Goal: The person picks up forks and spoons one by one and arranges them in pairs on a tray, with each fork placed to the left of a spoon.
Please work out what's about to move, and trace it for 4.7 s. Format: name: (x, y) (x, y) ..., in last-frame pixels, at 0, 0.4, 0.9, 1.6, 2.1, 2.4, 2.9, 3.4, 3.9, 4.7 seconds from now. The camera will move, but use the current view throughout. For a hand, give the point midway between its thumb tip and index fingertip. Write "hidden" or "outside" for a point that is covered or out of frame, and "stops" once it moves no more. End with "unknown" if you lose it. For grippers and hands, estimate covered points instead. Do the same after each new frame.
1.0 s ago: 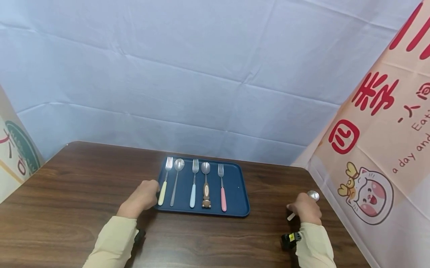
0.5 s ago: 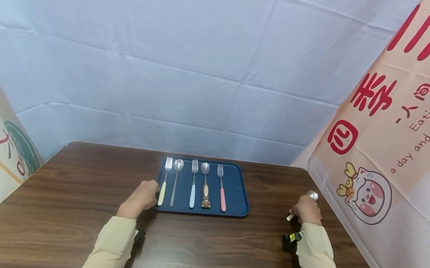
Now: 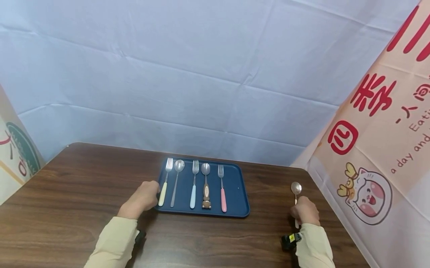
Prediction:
metal spoon with slim pale handle: (296, 204) (297, 204) (296, 205) (296, 206) (294, 198) (292, 198) (283, 195) (267, 192) (256, 189) (243, 187)
right hand: (301, 212) (301, 213) (301, 214) (302, 215) (300, 208) (298, 207) (289, 204) (273, 200) (262, 198) (249, 196)

